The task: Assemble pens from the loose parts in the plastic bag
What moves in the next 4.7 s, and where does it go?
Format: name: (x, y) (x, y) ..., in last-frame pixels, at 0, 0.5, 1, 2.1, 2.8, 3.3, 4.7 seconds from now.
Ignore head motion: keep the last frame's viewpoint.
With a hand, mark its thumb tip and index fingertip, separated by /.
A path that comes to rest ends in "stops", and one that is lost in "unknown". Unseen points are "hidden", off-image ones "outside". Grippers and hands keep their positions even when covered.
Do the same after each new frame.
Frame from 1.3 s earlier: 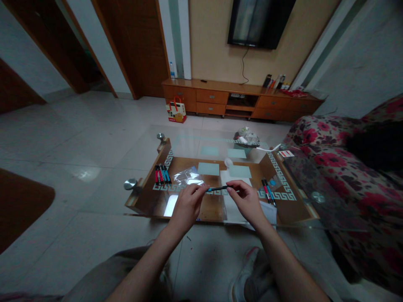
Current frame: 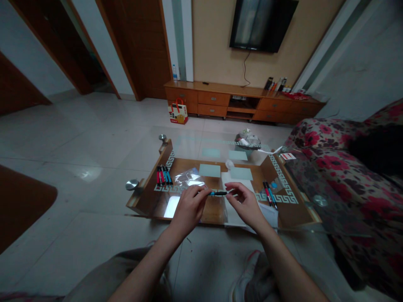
blue and black pen: (214, 194) (213, 195) (210, 199) (200, 192) (201, 193) (208, 197) (211, 200)
left hand: (206, 198)/(213, 192) (206, 199)/(214, 192) (205, 203)/(214, 197) (198, 195)/(203, 190) (201, 196)/(203, 195) (206, 200)/(209, 198) (210, 202)/(213, 200)
right hand: (229, 195)/(227, 186) (228, 196)/(225, 190) (224, 202)/(218, 195) (215, 211)/(209, 199) (217, 205)/(208, 196) (222, 196)/(220, 192) (222, 200)/(218, 197)

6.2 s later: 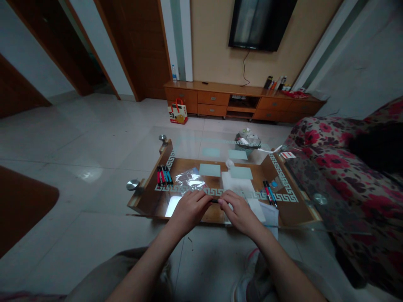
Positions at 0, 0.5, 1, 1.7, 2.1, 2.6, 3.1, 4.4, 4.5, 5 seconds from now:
blue and black pen: (213, 200) (213, 204) (214, 197) (217, 197) (225, 198) (222, 200) (223, 201) (276, 195) (276, 196) hidden
left hand: (210, 204)/(212, 201) (212, 208)/(212, 207) (208, 201)/(210, 198) (212, 208)/(216, 198) (212, 215)/(220, 196) (215, 220)/(221, 203) (219, 224)/(220, 210) (157, 180)/(155, 181) (156, 180)/(154, 181) (153, 181)/(151, 181)
right hand: (221, 201)/(221, 209) (220, 200)/(219, 209) (229, 191)/(228, 201) (226, 190)/(224, 194) (230, 188)/(235, 195) (224, 191)/(229, 197) (223, 193)/(227, 198) (273, 187)/(273, 185) (273, 187)/(273, 185) (269, 184)/(268, 183)

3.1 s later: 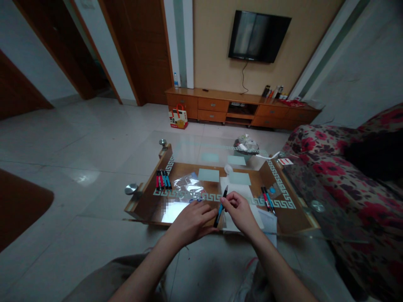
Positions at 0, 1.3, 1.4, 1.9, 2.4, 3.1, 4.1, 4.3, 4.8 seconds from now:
blue and black pen: (221, 206) (274, 201) (274, 202) hidden hidden (272, 203) stops
red and black pen: (157, 180) (153, 181) (153, 181) (151, 185) (169, 189) (208, 198) (210, 203) stops
left hand: (217, 230)/(218, 215) (156, 185)/(153, 186) (155, 184)/(152, 185) (151, 186)/(149, 186) unknown
right hand: (222, 199)/(226, 204) (271, 193)/(270, 192) (271, 193)/(271, 191) (267, 190)/(265, 189) (253, 188)/(251, 186) (222, 193)/(221, 199) (216, 202)/(216, 210) (215, 206)/(215, 205) (218, 200)/(219, 210)

